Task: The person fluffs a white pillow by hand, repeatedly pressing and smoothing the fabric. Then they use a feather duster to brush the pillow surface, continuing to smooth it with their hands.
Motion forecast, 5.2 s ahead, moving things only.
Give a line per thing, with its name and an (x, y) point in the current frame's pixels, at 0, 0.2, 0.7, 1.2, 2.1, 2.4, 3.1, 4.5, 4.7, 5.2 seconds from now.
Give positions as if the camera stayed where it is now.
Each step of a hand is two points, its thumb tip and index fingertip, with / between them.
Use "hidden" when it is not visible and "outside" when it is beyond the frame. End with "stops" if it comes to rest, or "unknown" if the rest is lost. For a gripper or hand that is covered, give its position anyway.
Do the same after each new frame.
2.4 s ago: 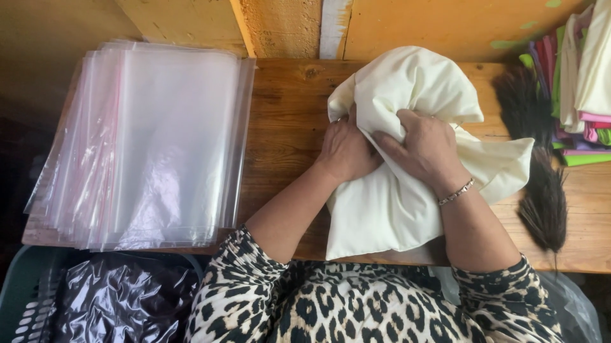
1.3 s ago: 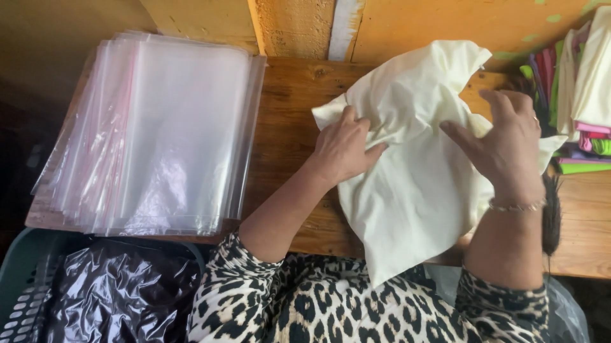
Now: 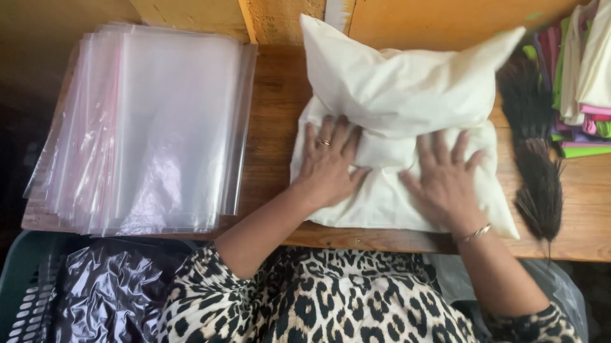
white pillow: (401, 133) (400, 124) (391, 121) (392, 120) (391, 125) (396, 119) (396, 123) (401, 113) (394, 111) (387, 120)
dark feather duster: (533, 148) (533, 148) (533, 148) (533, 148) (533, 148) (533, 148) (529, 129) (373, 126) (474, 103) (442, 125)
left hand: (370, 171)/(359, 126) (366, 162)/(346, 115) (370, 159)/(343, 130) (401, 196)/(392, 157) (371, 122)/(370, 114) (373, 116)/(363, 117) (364, 108)/(356, 79) (367, 133)/(347, 128) (373, 130)/(353, 114) (359, 149)/(332, 122)
right hand: (401, 173)/(421, 134) (408, 151)/(436, 117) (406, 145)/(431, 110) (450, 97)/(446, 87) (390, 165)/(418, 136) (406, 140)/(421, 142) (531, 158)/(551, 146) (412, 161)/(396, 132) (483, 129)/(483, 107) (455, 158)/(452, 136)

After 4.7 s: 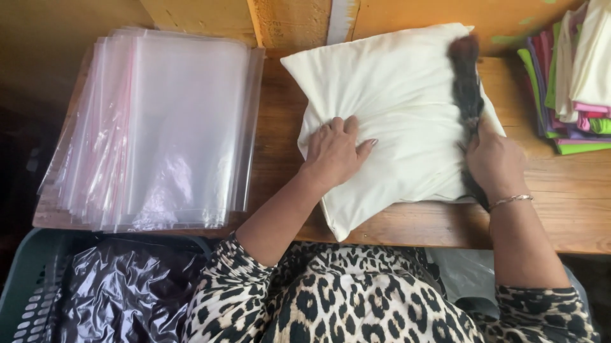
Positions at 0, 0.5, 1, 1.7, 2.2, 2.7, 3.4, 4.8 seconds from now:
white pillow: (393, 122) (386, 130) (389, 126) (380, 136) (377, 131) (375, 137) (397, 144) (397, 144)
dark feather duster: (470, 114) (432, 133) (361, 174) (399, 166) (379, 170) (410, 138) (352, 150) (358, 125)
left hand: (373, 140)/(353, 124) (360, 158)/(333, 131) (387, 187)/(387, 151) (408, 217)/(386, 181) (383, 205)/(368, 212) (386, 174)/(368, 127) (378, 189)/(390, 144) (359, 128)/(344, 93)
right hand: (478, 139)/(478, 118) (452, 167)/(449, 146) (402, 205)/(378, 170) (426, 206)/(417, 180) (419, 212)/(399, 178) (431, 178)/(424, 153) (371, 179)/(371, 154) (376, 134)/(369, 119)

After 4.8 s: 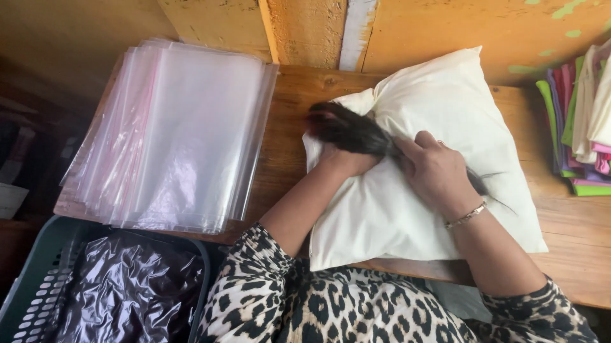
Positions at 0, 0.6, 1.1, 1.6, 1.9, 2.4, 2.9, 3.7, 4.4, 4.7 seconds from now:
white pillow: (422, 167) (415, 169) (406, 166) (412, 163) (407, 163) (397, 161) (383, 178) stops
dark feather duster: (384, 145) (399, 146) (451, 117) (512, 122) (426, 148) (518, 121) (407, 130) (390, 149) (388, 157) (484, 128)
left hand: (384, 148)/(372, 111) (385, 143)/(364, 103) (377, 131)/(343, 90) (374, 134)/(348, 92) (378, 136)/(367, 114) (321, 140)/(324, 151) (365, 138)/(341, 124) (368, 150)/(361, 108) (366, 140)/(362, 112) (372, 150)/(361, 116)
right hand: (401, 155)/(395, 139) (418, 156)/(415, 149) (465, 137)/(469, 130) (521, 136)/(532, 137) (442, 160)/(442, 161) (521, 128)/(530, 137) (424, 146)/(422, 141) (403, 165)/(408, 164) (412, 172)/(407, 163) (493, 137)/(502, 147)

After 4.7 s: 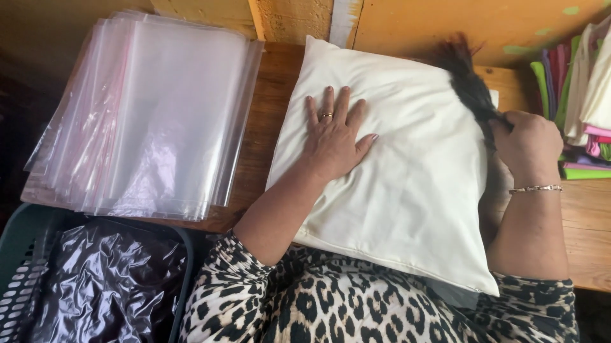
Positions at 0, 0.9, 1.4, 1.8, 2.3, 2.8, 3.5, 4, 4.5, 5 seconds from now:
white pillow: (385, 164) (383, 163) (380, 164) (386, 168) (380, 169) (381, 167) (360, 130) (387, 147) (403, 148) (394, 146)
dark feather duster: (485, 114) (467, 102) (482, 112) (411, 139) (488, 101) (481, 108) (479, 97) (486, 85) (490, 105) (464, 122)
left hand: (374, 136)/(362, 101) (375, 136)/(362, 102) (375, 137)/(359, 104) (371, 145)/(346, 147) (369, 136)/(345, 121) (358, 122)/(338, 122) (313, 86)/(299, 83) (369, 188)/(356, 166) (365, 141)/(348, 102) (355, 163)/(321, 174)
right hand: (494, 123)/(502, 133) (474, 119)/(480, 119) (491, 121)/(497, 126) (429, 152)/(428, 148) (494, 114)/(499, 120) (489, 117)/(497, 128) (488, 110)/(493, 118) (496, 106)/(495, 101) (502, 114)/(506, 112) (482, 134)/(485, 133)

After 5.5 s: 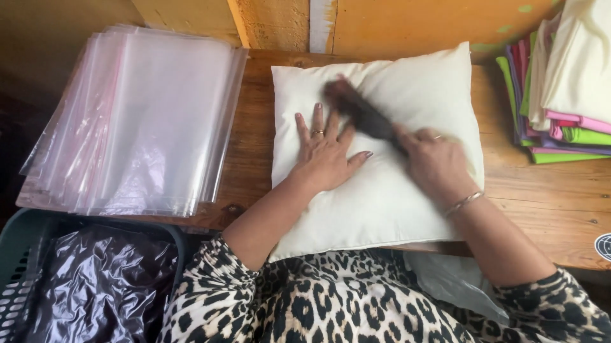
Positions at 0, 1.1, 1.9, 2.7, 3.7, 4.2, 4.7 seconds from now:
white pillow: (374, 154) (390, 153) (388, 128) (390, 132) (396, 131) (396, 134) (390, 137)
dark feather duster: (387, 131) (400, 138) (444, 128) (397, 147) (430, 128) (356, 171) (467, 145)
left hand: (368, 153)/(352, 123) (392, 189)/(347, 121) (371, 169)/(354, 101) (381, 190)/(350, 123) (377, 187)/(355, 133) (378, 182)/(354, 129) (376, 186)/(356, 136)
right hand: (411, 147)/(398, 131) (422, 167)/(412, 141) (449, 145)/(455, 120) (414, 168)/(407, 143) (445, 149)/(448, 144) (381, 191)/(367, 169) (473, 162)/(482, 136)

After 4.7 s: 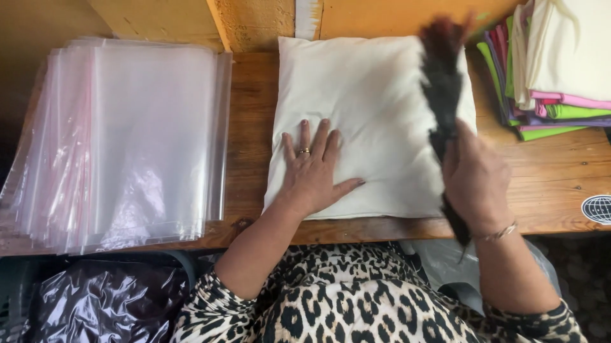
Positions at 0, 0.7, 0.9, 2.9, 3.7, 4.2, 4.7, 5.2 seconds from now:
white pillow: (370, 129) (375, 129) (375, 127) (413, 105) (378, 115) (372, 157) (369, 151) (367, 152)
dark feather duster: (444, 129) (420, 139) (387, 145) hidden (458, 126) (362, 143) (433, 115) (448, 123)
left hand: (363, 179)/(335, 130) (362, 186)/(347, 135) (357, 191)/(343, 152) (289, 148)/(305, 138) (364, 152)/(358, 119) (351, 149)/(339, 130) (366, 147)/(340, 99) (364, 152)/(339, 101)
right hand: (452, 145)/(457, 119) (428, 163)/(431, 134) (407, 165)/(401, 148) unknown

